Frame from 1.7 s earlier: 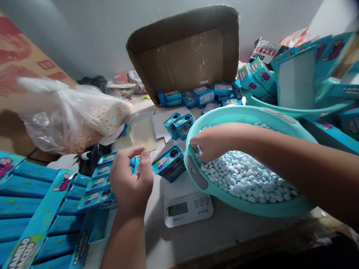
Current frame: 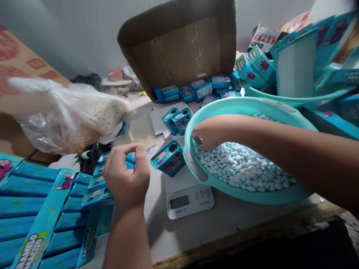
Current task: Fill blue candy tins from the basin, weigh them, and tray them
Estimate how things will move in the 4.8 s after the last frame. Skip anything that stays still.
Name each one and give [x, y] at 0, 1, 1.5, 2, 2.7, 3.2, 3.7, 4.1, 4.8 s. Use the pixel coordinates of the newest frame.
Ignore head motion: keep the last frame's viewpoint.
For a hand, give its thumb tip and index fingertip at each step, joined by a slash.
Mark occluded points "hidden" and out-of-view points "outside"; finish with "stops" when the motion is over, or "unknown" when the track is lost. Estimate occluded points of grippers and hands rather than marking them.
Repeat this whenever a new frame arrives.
small pale blue candy: hidden hidden hidden hidden [197, 130] [182, 127] [174, 133] [173, 137] [172, 145]
left hand: [140, 149]/[140, 148] [143, 147]/[144, 147] [116, 148]/[114, 146] [123, 148]/[121, 145] [124, 148]/[123, 145] [130, 148]/[129, 145] [131, 149]/[131, 146] [137, 147]/[137, 147] [138, 148]/[140, 148]
right hand: [207, 147]/[202, 144] [207, 147]/[202, 144] [206, 147]/[202, 144] [205, 147]/[202, 143] [207, 133]/[197, 133] [188, 129]/[181, 129] [179, 134]/[172, 133] [179, 139]/[171, 137] [178, 144]/[170, 146]

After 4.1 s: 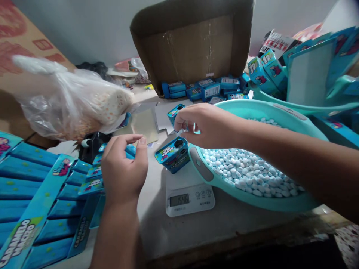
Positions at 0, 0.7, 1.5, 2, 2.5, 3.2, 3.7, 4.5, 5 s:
small pale blue candy: [181, 132] [179, 140] hidden hidden hidden hidden hidden hidden hidden
right hand: [186, 135]/[179, 133] [186, 140]/[177, 141] unknown

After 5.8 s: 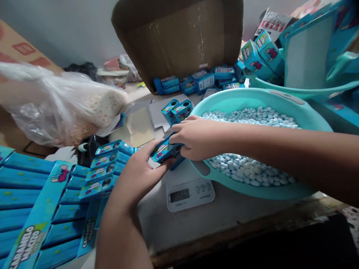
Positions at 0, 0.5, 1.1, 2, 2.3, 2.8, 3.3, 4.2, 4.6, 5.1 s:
blue candy tin: [168, 152] [168, 152] [167, 151] [166, 136] [159, 135] [159, 136] [163, 136] [168, 138] [167, 136] [174, 135]
left hand: [172, 159]/[170, 141] [173, 158]/[170, 141] [172, 157]/[169, 140] [165, 148]/[155, 130] [160, 147]/[144, 129] [164, 146]/[150, 129] [162, 148]/[157, 131] [161, 150]/[164, 133] [169, 150]/[180, 139] [171, 148]/[170, 135]
right hand: [181, 148]/[177, 148] [183, 147]/[183, 145] [183, 146]/[178, 150] [187, 130]/[176, 132] [189, 137]/[171, 133] [182, 133]/[176, 135] [173, 129]/[179, 136] [190, 133]/[180, 137] [215, 131]/[187, 136] [218, 125]/[183, 128]

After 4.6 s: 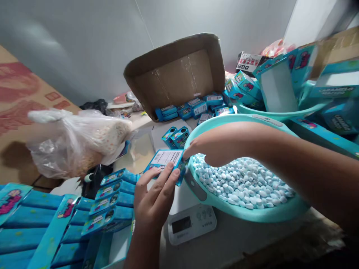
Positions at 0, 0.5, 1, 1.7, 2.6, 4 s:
blue candy tin: [167, 165] [172, 165] [169, 166] [172, 164] [168, 178] [168, 178]
left hand: [169, 177]/[178, 168] [171, 175]/[169, 167] [168, 176]/[163, 166] [174, 175]/[159, 162] [133, 169]/[132, 162] [118, 170]/[123, 167]
right hand: [209, 157]/[185, 162] [209, 152]/[180, 157] [198, 160]/[189, 162] [202, 143]/[187, 147] unknown

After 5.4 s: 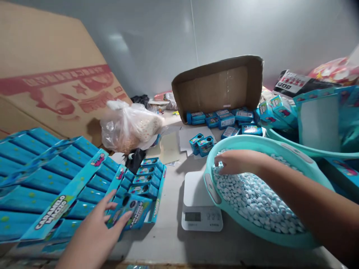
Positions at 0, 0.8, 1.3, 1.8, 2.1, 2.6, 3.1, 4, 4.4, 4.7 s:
blue candy tin: [130, 211] [132, 206] [135, 202] [138, 200] stops
blue candy tin: [196, 143] [196, 143] [196, 143] [196, 143] [198, 139] [195, 138] [180, 143] [194, 175] stops
left hand: [129, 205]/[117, 191] [119, 213]/[136, 200] [122, 211]/[133, 205] [134, 174]/[139, 165] [201, 144]/[199, 138] [202, 147]/[200, 136] [180, 146]/[179, 138] [177, 166]/[180, 164] [178, 165]/[180, 167] [186, 168]/[184, 167]
right hand: [222, 172]/[217, 167] [220, 172]/[216, 170] [220, 172]/[214, 170] [219, 176]/[213, 170] [221, 182]/[217, 172] [223, 183]/[215, 172] [224, 185]/[220, 173] [227, 199]/[219, 178] [227, 196]/[221, 182] [228, 186]/[222, 179]

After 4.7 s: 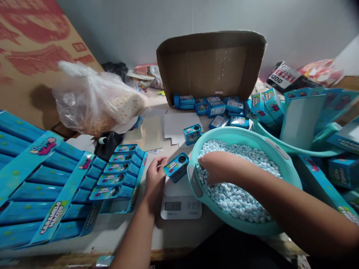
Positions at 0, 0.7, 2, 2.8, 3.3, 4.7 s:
right hand: [211, 180]/[206, 172] [208, 162]/[208, 163] [194, 151]/[192, 152] unknown

